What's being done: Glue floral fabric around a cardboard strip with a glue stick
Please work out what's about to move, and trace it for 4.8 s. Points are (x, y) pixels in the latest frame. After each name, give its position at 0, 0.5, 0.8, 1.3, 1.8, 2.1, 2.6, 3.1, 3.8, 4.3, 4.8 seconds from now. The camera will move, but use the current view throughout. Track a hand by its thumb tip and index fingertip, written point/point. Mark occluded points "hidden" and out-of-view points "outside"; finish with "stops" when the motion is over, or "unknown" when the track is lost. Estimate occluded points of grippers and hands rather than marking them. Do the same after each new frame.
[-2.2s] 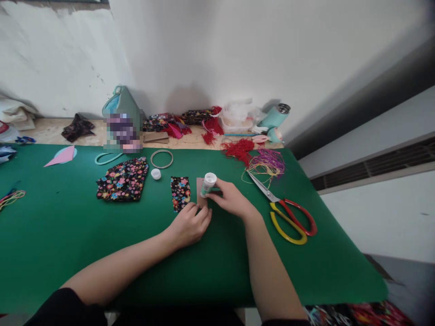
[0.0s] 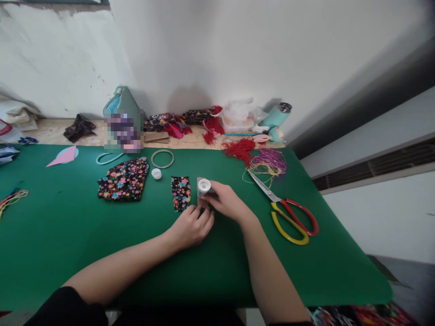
green and white glue stick: (203, 189) (206, 192) (209, 192) (208, 191) (211, 191) (212, 190) (208, 197) (205, 198) (203, 199) (209, 195) (205, 199)
left hand: (208, 223)/(213, 212) (209, 224)/(212, 213) (208, 223)/(211, 213) (208, 223)/(211, 213) (209, 224)/(212, 213) (209, 224)/(214, 213) (208, 223)/(213, 213) (211, 229)/(214, 223) stops
right hand: (206, 197)/(198, 188) (207, 201)/(200, 197) (210, 200)/(204, 197) (211, 198)/(204, 193) (212, 198)/(207, 196) (212, 199)/(207, 196) (211, 204)/(203, 201) (208, 204)/(202, 200) stops

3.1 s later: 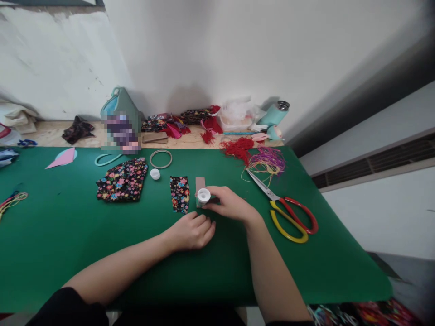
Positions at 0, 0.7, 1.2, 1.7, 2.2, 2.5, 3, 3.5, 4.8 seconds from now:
green and white glue stick: (203, 197) (201, 198) (207, 195) (203, 198) (205, 193) (206, 195) (205, 197) (212, 198) (202, 196)

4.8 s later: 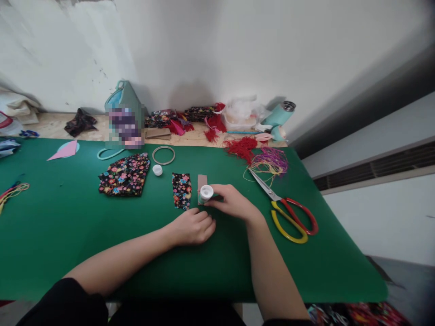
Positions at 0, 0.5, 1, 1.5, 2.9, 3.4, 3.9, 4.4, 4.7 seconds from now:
green and white glue stick: (205, 194) (210, 195) (213, 196) (213, 193) (210, 181) (210, 183) (203, 182) (204, 179) (208, 184)
right hand: (207, 204)/(199, 198) (210, 203)/(203, 199) (214, 205)/(207, 200) (214, 202)/(206, 196) (210, 190)/(205, 182) (209, 192)/(204, 184) (204, 191)/(199, 184) (204, 189)/(200, 181) (209, 192)/(205, 188)

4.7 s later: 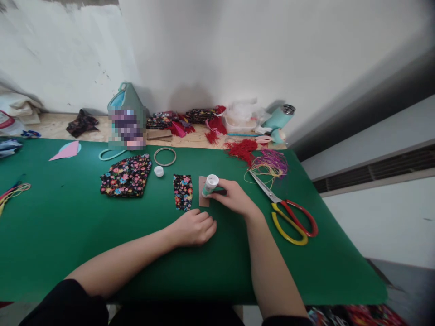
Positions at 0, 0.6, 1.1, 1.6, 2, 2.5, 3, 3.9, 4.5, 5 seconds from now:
green and white glue stick: (209, 186) (204, 184) (206, 182) (211, 170) (210, 167) (207, 165) (207, 166) (211, 178) (233, 173) (236, 171)
left hand: (214, 228)/(214, 224) (214, 229)/(214, 224) (213, 228)/(213, 225) (213, 229)/(214, 224) (212, 223)/(215, 215) (209, 220)/(213, 211) stops
right hand: (210, 194)/(206, 189) (204, 191)/(200, 186) (207, 192)/(202, 185) (208, 179)/(206, 169) (208, 176)/(206, 169) (204, 173)/(204, 165) (204, 175)/(203, 169) (209, 187)/(208, 179) (237, 171)/(233, 158) (242, 168)/(234, 160)

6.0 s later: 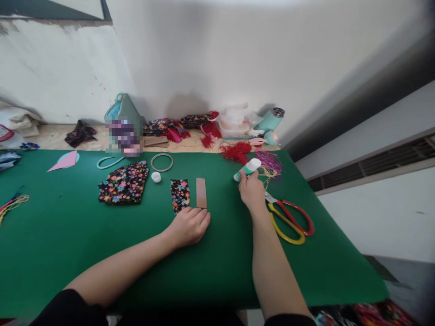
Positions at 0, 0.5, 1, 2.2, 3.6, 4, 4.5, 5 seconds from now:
small black floral fabric strip: (180, 196) (180, 196) (180, 196) (181, 195) (199, 228) (213, 219) (206, 207) (193, 199)
left hand: (206, 223)/(210, 215) (206, 222)/(210, 215) (207, 223)/(210, 215) (177, 208)/(176, 208) (189, 202)/(199, 196) (210, 226)/(213, 221) (205, 221)/(208, 212) (182, 191)/(180, 188)
right hand: (240, 170)/(246, 171) (237, 174)/(241, 175) (233, 179)/(239, 178) (197, 211)/(198, 211) (201, 227)/(206, 217) (203, 211)/(203, 200) (206, 189)/(206, 178) (204, 200)/(202, 194)

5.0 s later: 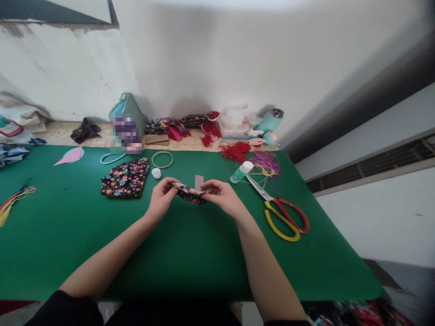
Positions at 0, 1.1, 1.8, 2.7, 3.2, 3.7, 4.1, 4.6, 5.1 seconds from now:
small black floral fabric strip: (191, 194) (194, 202) (197, 196) (199, 201) (199, 195) (200, 193) stops
left hand: (181, 186)/(179, 183) (194, 197)/(192, 196) (198, 186)/(195, 190) (195, 188)/(192, 193) (193, 182)/(193, 185) (193, 180)/(193, 182) stops
right hand: (201, 196)/(201, 189) (196, 196)/(200, 195) (205, 186)/(204, 187) (204, 189)/(204, 190) (204, 182)/(204, 181) (204, 178)/(206, 180) stops

